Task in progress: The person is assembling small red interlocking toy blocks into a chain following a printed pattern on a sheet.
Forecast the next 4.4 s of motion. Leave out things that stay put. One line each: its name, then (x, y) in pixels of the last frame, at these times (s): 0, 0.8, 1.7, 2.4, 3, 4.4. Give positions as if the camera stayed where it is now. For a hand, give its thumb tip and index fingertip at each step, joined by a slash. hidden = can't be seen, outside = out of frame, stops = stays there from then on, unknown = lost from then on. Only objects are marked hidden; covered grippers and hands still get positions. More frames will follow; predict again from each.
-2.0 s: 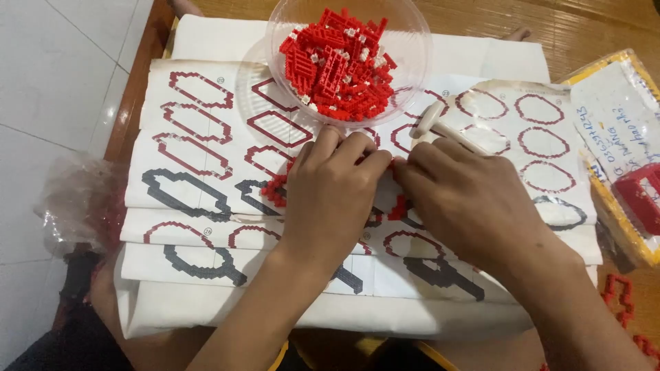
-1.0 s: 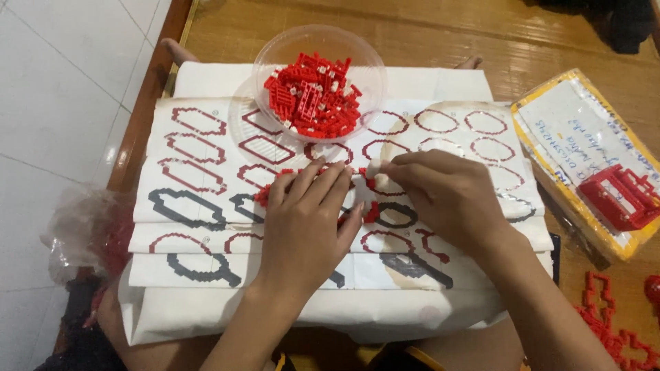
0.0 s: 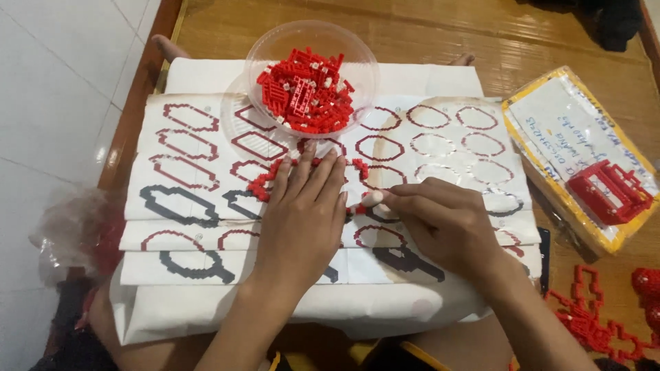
small white toy mallet: (379, 198) (396, 118) (390, 120) (387, 124) (403, 121) (405, 127)
left hand: (346, 196)/(343, 162) (355, 191)/(353, 160) (338, 152)/(351, 128) (332, 117)/(335, 108) (247, 41)/(255, 36) (298, 106)/(296, 93)
right hand: (394, 201)/(382, 206) (398, 121)/(400, 112) (397, 128)/(395, 117) (396, 132)/(393, 119) (406, 118)/(404, 110) (333, 95)/(322, 93)

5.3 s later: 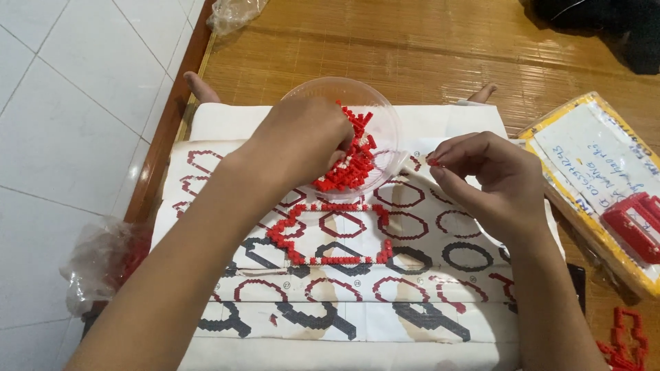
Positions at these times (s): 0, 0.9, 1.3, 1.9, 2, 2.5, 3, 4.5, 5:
small red block: (432, 162) (434, 166) (421, 162) (417, 215) (413, 218) (435, 202) (393, 243) (396, 216) (384, 222)
left hand: (321, 147)/(313, 158) (330, 145)/(327, 149) (362, 150)/(359, 150) (366, 238)/(371, 228) (375, 239)/(378, 226) (393, 226)/(410, 221) (359, 318)/(362, 315) (371, 234)/(381, 212) (368, 233)/(378, 215)
right hand: (434, 172)/(441, 163) (433, 175)/(438, 165) (429, 165)/(421, 158) (422, 224)/(417, 217) (420, 227)/(416, 221) (438, 210)/(438, 202) (405, 253)/(396, 248) (404, 223)/(396, 215) (398, 228)/(389, 220)

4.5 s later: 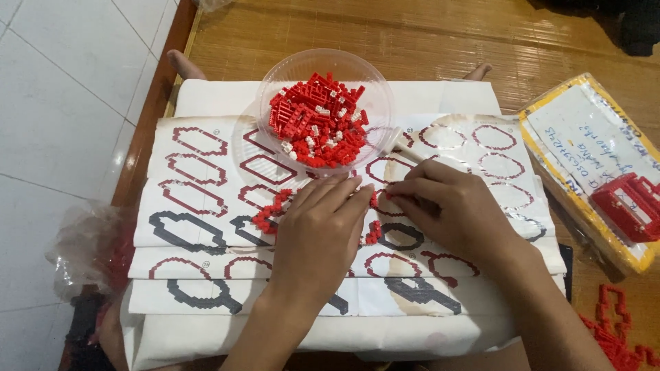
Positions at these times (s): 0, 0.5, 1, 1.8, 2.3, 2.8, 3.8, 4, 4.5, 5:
small red block: (387, 193) (374, 198) (373, 200) (372, 200) (373, 200) (373, 202) hidden hidden hidden hidden
left hand: (361, 211)/(370, 188) (358, 210)/(368, 192) (358, 209)/(367, 193) (358, 210)/(367, 193) (358, 207)/(367, 193) (356, 213)/(369, 197) (369, 240)/(369, 223) stops
right hand: (394, 200)/(387, 191) (388, 204)/(379, 196) (384, 206)/(376, 199) (386, 206)/(378, 201) (390, 202)/(378, 200) (392, 209)/(384, 212) (383, 223)/(379, 217) stops

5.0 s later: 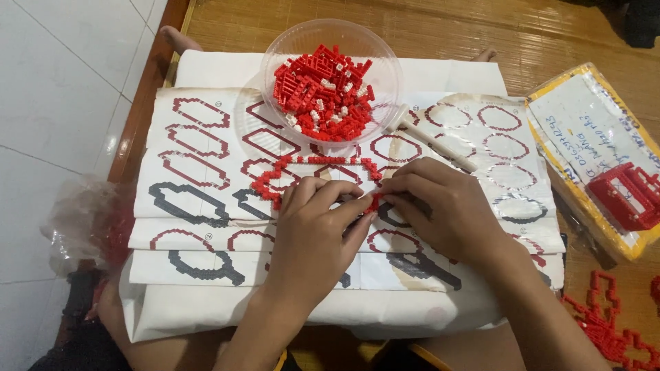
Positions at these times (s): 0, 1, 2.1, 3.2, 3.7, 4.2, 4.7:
small white toy mallet: (427, 139) (427, 139) (427, 139) (406, 179) (405, 165) (420, 133) (415, 128)
red and white block ring assembly: (318, 185) (316, 185) (317, 187) (317, 186) (318, 186) (338, 191) (339, 187)
left hand: (371, 214)/(372, 199) (367, 213)/(369, 205) (371, 214)/(372, 202) (374, 217)/(373, 200) (374, 215)/(372, 200) (391, 220)/(394, 202) (401, 209)/(378, 156)
right hand: (387, 196)/(381, 190) (392, 196)/(387, 190) (392, 212)/(380, 197) (423, 187)/(404, 181) (419, 174)/(399, 164) (436, 143)/(424, 128) (423, 141)/(415, 125)

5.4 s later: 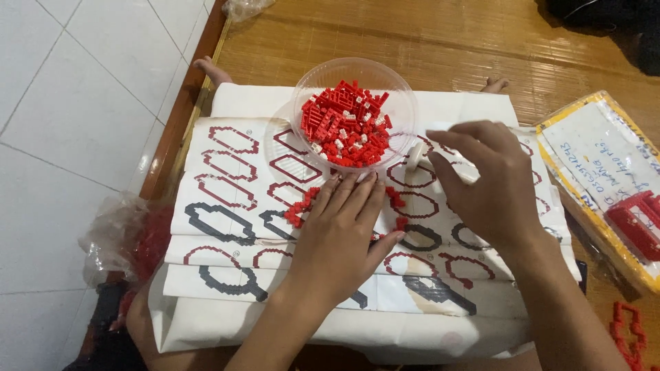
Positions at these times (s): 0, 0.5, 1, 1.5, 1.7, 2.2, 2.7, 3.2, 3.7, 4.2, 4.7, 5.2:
small red block: hidden hidden hidden hidden hidden (438, 96) (449, 102) (446, 209) (434, 222) (446, 198) (422, 209) (405, 197)
small red block: hidden hidden hidden hidden hidden hidden hidden (436, 207) (407, 222) (405, 220) (405, 218) hidden
left hand: (403, 233)/(382, 178) (398, 228)/(379, 184) (361, 185)/(366, 170) (323, 126)/(326, 121) (326, 126)/(327, 121) (337, 122)/(349, 128) (376, 113)/(379, 116) (429, 221)/(437, 212) (404, 239)/(403, 225) (398, 237)/(405, 230) (399, 226)/(403, 210) (400, 220)/(403, 195)
right hand: (432, 153)/(429, 134) (379, 127)/(360, 131) (377, 119)/(360, 121) (365, 140)/(352, 136) (364, 134)/(357, 128) (435, 106)/(442, 97) (445, 111)/(450, 99) (454, 220)/(443, 206) (437, 234)/(430, 230) (447, 209)/(448, 197) (431, 216)/(419, 204) (414, 209)/(405, 197)

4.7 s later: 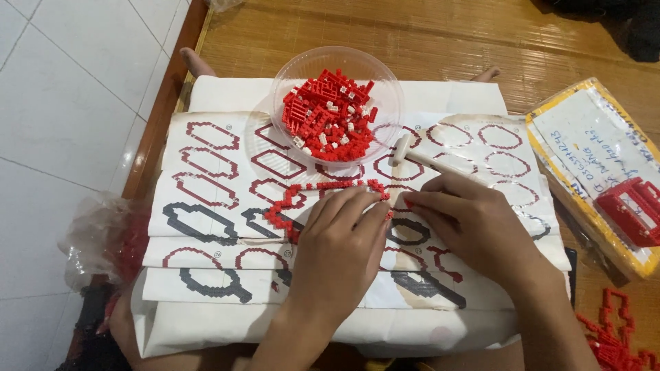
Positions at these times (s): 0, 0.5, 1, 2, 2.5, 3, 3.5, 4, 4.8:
small red block: (408, 203) (391, 191) (393, 195) stops
left hand: (384, 222)/(388, 205) (385, 216)/(388, 190) stops
right hand: (418, 210)/(405, 198) (400, 204)/(390, 192) (401, 200)/(396, 189) (400, 196)/(394, 189) stops

